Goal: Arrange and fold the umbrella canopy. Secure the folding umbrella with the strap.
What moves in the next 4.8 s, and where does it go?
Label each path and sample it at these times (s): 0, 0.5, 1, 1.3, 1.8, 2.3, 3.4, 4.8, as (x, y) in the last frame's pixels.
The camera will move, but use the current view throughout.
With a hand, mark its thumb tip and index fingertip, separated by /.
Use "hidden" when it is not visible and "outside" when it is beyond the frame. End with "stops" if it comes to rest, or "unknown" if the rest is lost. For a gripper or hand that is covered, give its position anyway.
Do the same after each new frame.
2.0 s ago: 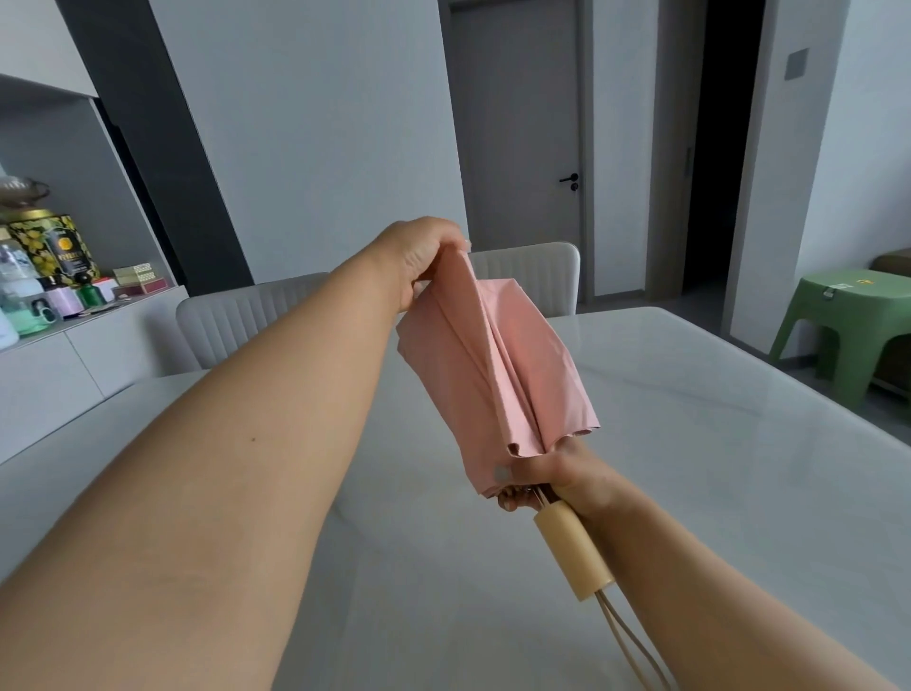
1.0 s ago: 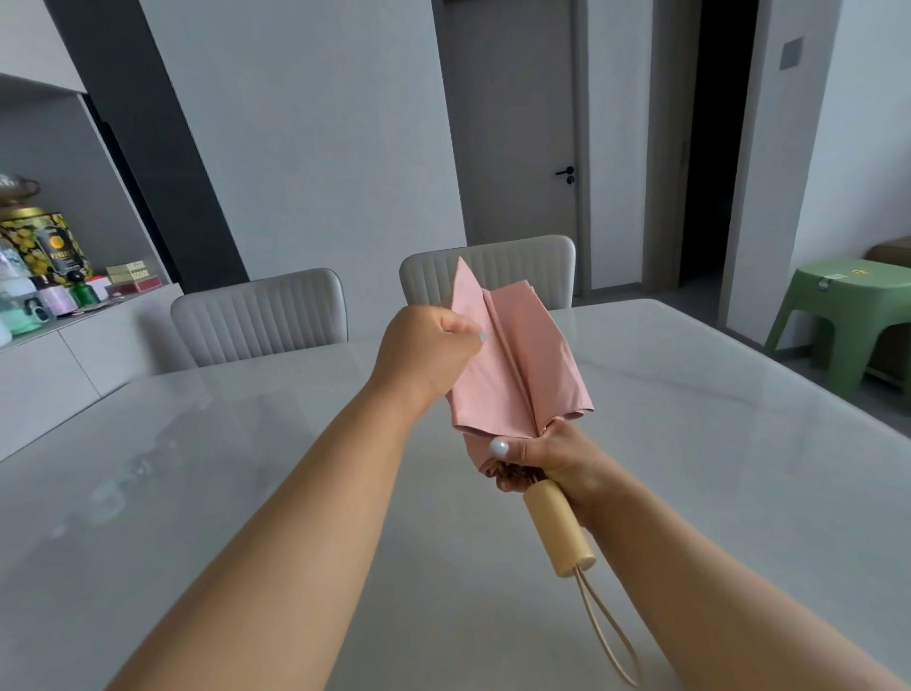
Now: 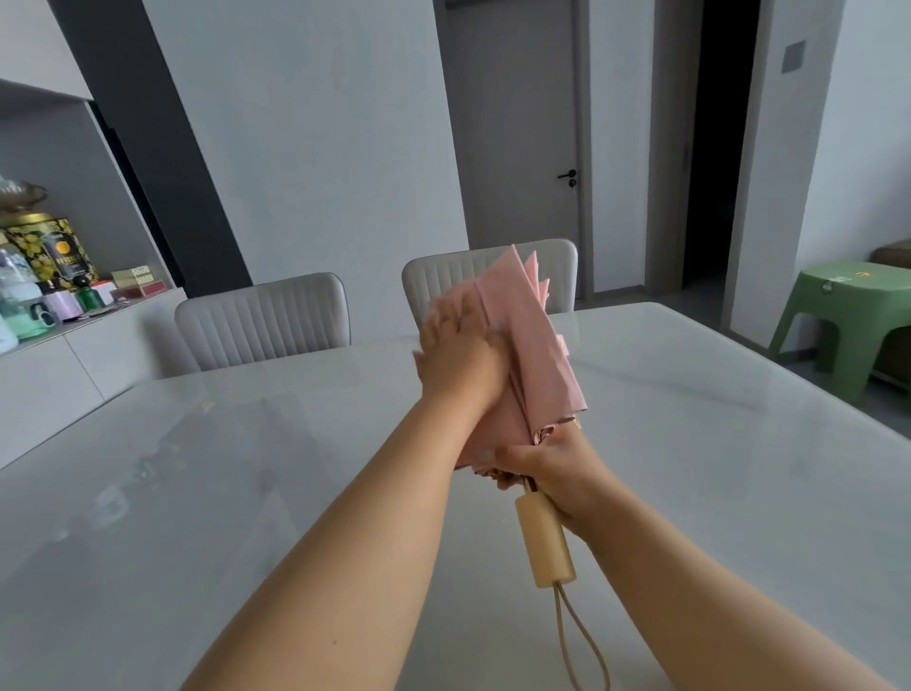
pink folding umbrella: (520, 392) (479, 415) (426, 407) (424, 413) (412, 424) (418, 427) (453, 408) (577, 517)
left hand: (490, 321)/(461, 286) (453, 381)/(479, 394) (407, 378)/(410, 400) (400, 388)/(445, 388) (402, 388)/(448, 382) (411, 390)/(449, 388) (462, 404)/(505, 406) (556, 483)/(531, 476)
right hand: (482, 461)/(480, 444) (466, 484)/(454, 455) (443, 474)/(473, 491) (435, 503)/(470, 501) (440, 529)/(451, 532) (433, 532)/(440, 533) (507, 395)/(485, 433) (615, 558)/(619, 588)

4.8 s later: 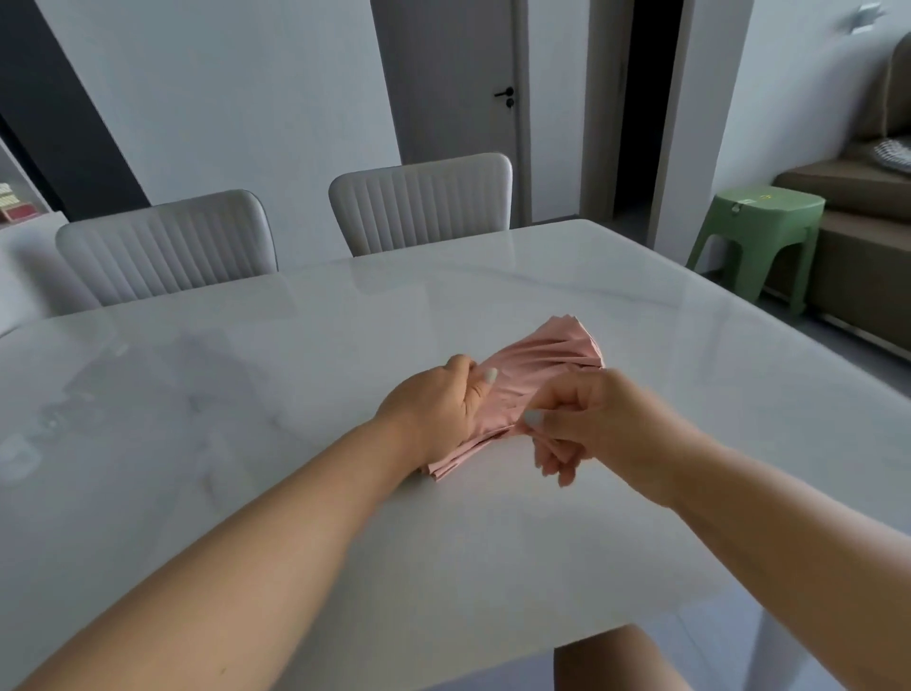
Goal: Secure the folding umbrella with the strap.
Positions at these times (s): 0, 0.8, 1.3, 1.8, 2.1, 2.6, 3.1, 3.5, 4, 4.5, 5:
pink folding umbrella: (505, 396) (496, 416) (510, 441) (507, 449) (517, 457) (517, 458) (523, 475) (525, 478) (503, 410) (508, 433) (511, 438)
left hand: (487, 372)/(466, 371) (492, 396)/(457, 366) (495, 413)/(483, 423) (489, 415)/(481, 441) (483, 427)/(496, 439) (485, 417)/(483, 410) (543, 519)/(494, 451) (513, 523)/(494, 454) (483, 437)/(461, 402) (479, 470)/(481, 425) (484, 434)/(478, 418)
right hand: (537, 422)/(539, 442) (478, 369)/(472, 376) (510, 415)/(504, 411) (521, 506)/(519, 505) (502, 421)/(493, 422) (535, 520)/(536, 519) (502, 425)/(512, 423) (511, 425)/(514, 432) (528, 444)/(532, 446) (506, 390)/(505, 396) (486, 414)/(508, 406)

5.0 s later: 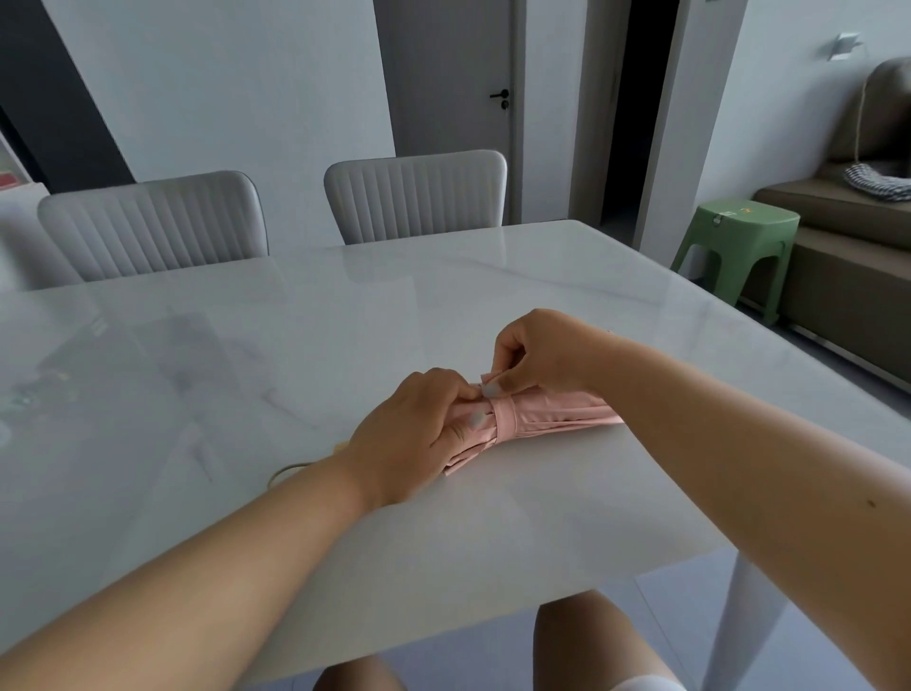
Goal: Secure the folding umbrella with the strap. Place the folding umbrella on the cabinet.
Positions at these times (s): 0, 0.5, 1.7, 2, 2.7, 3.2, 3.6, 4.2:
pink folding umbrella: (501, 416) (501, 412) (440, 365) (401, 342) (212, 280) outside outside outside
left hand: (475, 411)/(469, 397) (489, 424)/(468, 379) (402, 402)/(416, 352) (315, 312)/(291, 276) (176, 269)/(132, 234) outside outside outside
right hand: (478, 392)/(499, 385) (480, 389)/(511, 369) (510, 379)/(502, 335) (472, 294)/(478, 299) (287, 232)/(289, 236) outside outside outside

